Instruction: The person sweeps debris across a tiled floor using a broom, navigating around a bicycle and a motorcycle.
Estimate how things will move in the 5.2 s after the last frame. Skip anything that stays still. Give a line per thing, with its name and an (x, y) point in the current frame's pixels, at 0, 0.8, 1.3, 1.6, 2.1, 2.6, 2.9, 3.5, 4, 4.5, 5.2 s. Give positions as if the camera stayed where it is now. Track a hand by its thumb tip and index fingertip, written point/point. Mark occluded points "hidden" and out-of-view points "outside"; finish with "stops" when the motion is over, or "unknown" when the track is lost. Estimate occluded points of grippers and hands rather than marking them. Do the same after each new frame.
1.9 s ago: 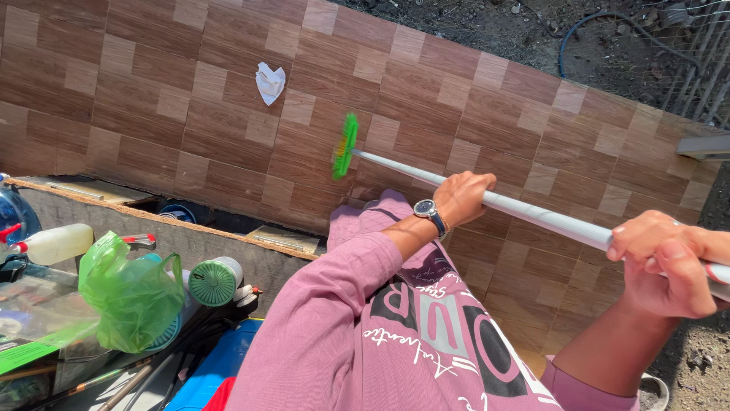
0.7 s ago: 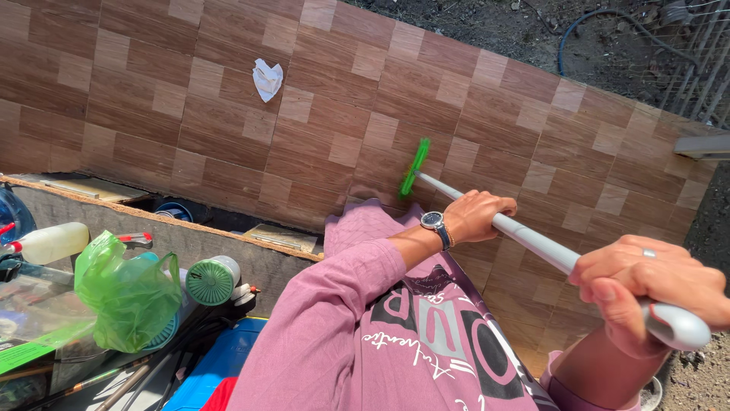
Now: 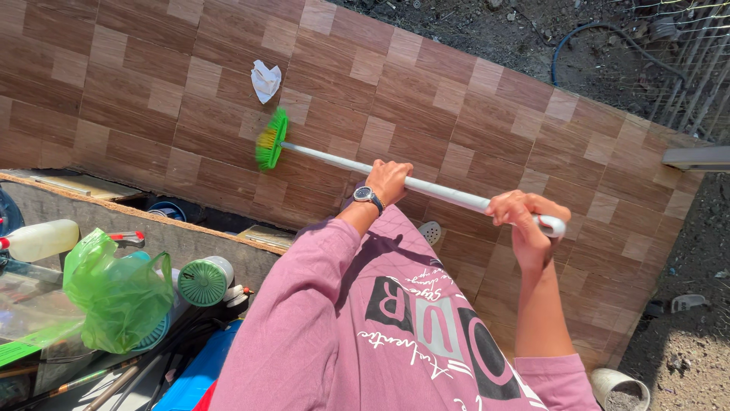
green broom with white handle: (413, 184) (375, 183) (525, 198) (477, 160) (485, 94) (550, 80) (461, 82) (621, 59) (483, 67) (557, 22) (459, 58)
left hand: (403, 186)/(406, 179) (367, 181)/(374, 174) (516, 207)/(526, 195) (460, 166)/(465, 157) (461, 106)/(464, 102) (518, 114)/(525, 99) (432, 99)/(439, 97) (583, 98)/(595, 76) (454, 98)/(459, 79) (512, 63)/(513, 47) (431, 87)/(437, 76)
right hand: (515, 210)/(508, 220) (451, 210)/(450, 222) (611, 217)/(614, 248) (563, 167)/(556, 183) (638, 70)/(622, 90) (692, 11)/(684, 45) (572, 47)/(567, 66) outside (602, 14)/(597, 39) outside (566, 10)/(565, 39)

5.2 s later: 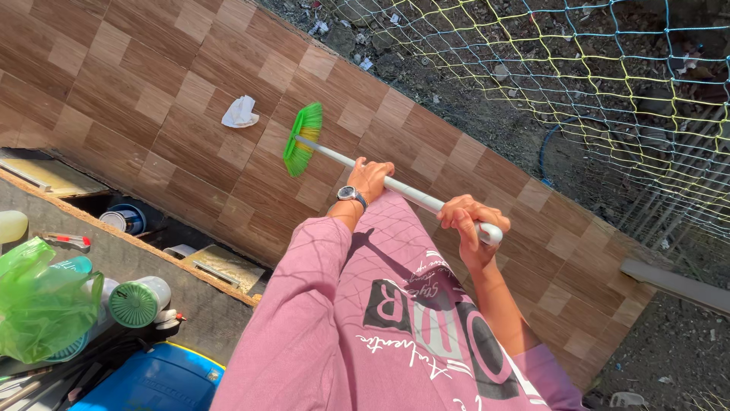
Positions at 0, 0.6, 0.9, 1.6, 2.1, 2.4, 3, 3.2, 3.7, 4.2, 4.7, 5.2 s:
green broom with white handle: (395, 185) (520, 222) (431, 172) (477, 134) (393, 75) (366, 66) (417, 89) (385, 74) (468, 56) (397, 60) (431, 35) (402, 51)
left hand: (383, 184)/(391, 176) (504, 227)/(517, 211) (421, 179)/(425, 168) (473, 168)/(486, 148) (393, 100)/(402, 89) (368, 89)/(377, 82) (428, 130)/(438, 110) (386, 105)/(394, 93) (461, 91)/(462, 76) (401, 88)/(408, 71) (424, 64)/(423, 56) (406, 80)/(411, 68)
right hand: (458, 209)/(458, 229) (619, 254)/(613, 277) (495, 185)/(498, 211) (548, 85)/(551, 128) (462, 39)/(456, 67) (439, 43)/(433, 61) (426, 15)/(444, 45) (444, 39)/(439, 67) outside/(629, 16) (461, 1)/(467, 40) outside outside/(455, 15)

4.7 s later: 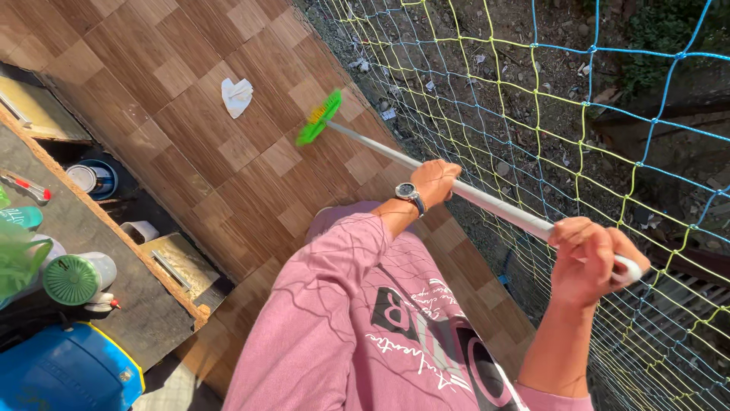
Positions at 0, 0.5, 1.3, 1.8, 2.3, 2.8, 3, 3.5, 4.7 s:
green broom with white handle: (465, 191) (436, 197) (478, 211) (350, 59) outside (293, 1) outside outside (311, 1)
left hand: (447, 189)/(449, 183) (427, 194)/(435, 187) (471, 212)/(482, 208) (365, 78)/(370, 70) (335, 8)/outside (337, 48)/(341, 34) (318, 17)/outside (359, 30)/(360, 17) (352, 54)/(358, 47)
right hand: (598, 235)/(580, 257) (496, 231)/(497, 250) (587, 201)/(600, 204) (374, 14)/(395, 35) outside outside outside outside outside

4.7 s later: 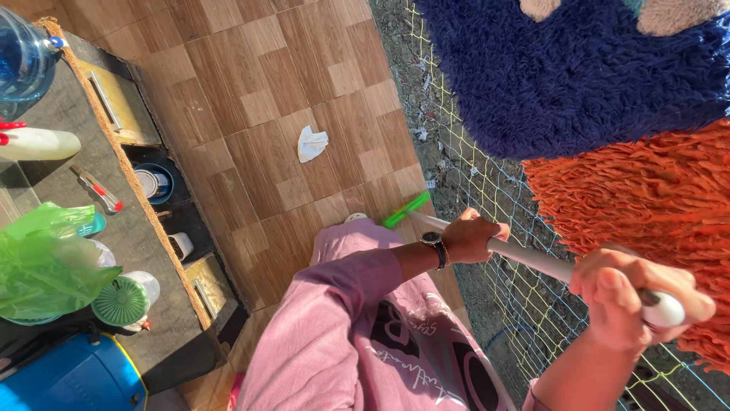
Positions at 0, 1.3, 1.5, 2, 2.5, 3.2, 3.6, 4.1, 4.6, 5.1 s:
green broom with white handle: (508, 250) (437, 180) (405, 150) (362, 177) (342, 166) (381, 139) (372, 158) (389, 108) (370, 142) (382, 121)
left hand: (490, 242)/(498, 242) (431, 171)/(442, 167) (419, 131)/(420, 127) (366, 167)/(362, 166) (349, 148)/(340, 139) (380, 119)/(386, 121) (374, 133)/(375, 127) (384, 91)/(375, 89) (374, 127)/(369, 117) (381, 108)/(379, 101)
right hand: (614, 271)/(621, 284) (490, 217)/(495, 236) (428, 216)/(443, 229) (487, 79)/(484, 105) (361, 131)/(374, 110) (451, 49)/(470, 54) (403, 121)/(424, 101) (533, 15)/(551, 17) (401, 103)/(426, 90) (489, 46)/(505, 49)

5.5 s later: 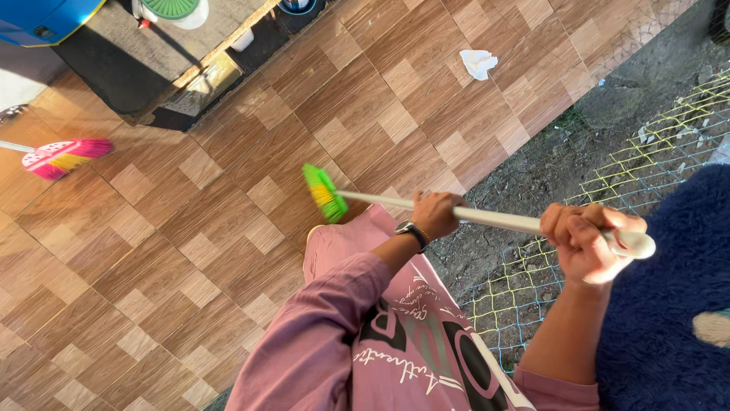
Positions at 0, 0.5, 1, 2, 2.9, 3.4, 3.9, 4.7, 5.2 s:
green broom with white handle: (470, 215) (532, 196) (458, 192) (341, 154) (486, 10) (389, 67) outside (471, 12) (443, 54)
left hand: (458, 216)/(469, 212) (522, 188)/(526, 177) (444, 194)/(451, 189) (339, 155)/(344, 153) (491, 38)/(491, 36) (386, 93)/(391, 95) (482, 25)/(487, 16) (467, 51)/(475, 43) (423, 84)/(429, 86)
right hand: (579, 222)/(592, 227) (598, 272)/(614, 276) (568, 193)/(585, 213) (432, 117)/(437, 139) (569, 1)/(571, 33) outside/(508, 32) outside outside outside/(620, 17)

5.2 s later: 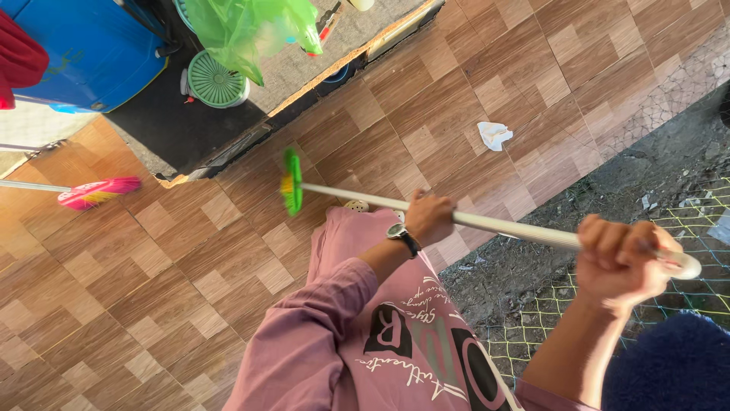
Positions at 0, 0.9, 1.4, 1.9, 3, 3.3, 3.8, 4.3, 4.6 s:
green broom with white handle: (468, 219) (517, 211) (479, 226) (520, 263) (515, 258) (581, 250) (621, 257) (534, 147) (612, 76)
left hand: (445, 218)/(450, 220) (515, 203)/(521, 202) (467, 223)/(474, 218) (493, 255)/(495, 256) (489, 260)/(492, 258) (546, 247)/(560, 240) (583, 247)/(591, 248) (496, 155)/(502, 152) (579, 95)/(584, 94)
right hand: (630, 249)/(621, 266) (704, 298)/(682, 310) (579, 262)/(594, 293) (697, 356)/(685, 369) (656, 296)/(664, 297) (685, 298)/(719, 323) outside (649, 146)/(655, 167) outside

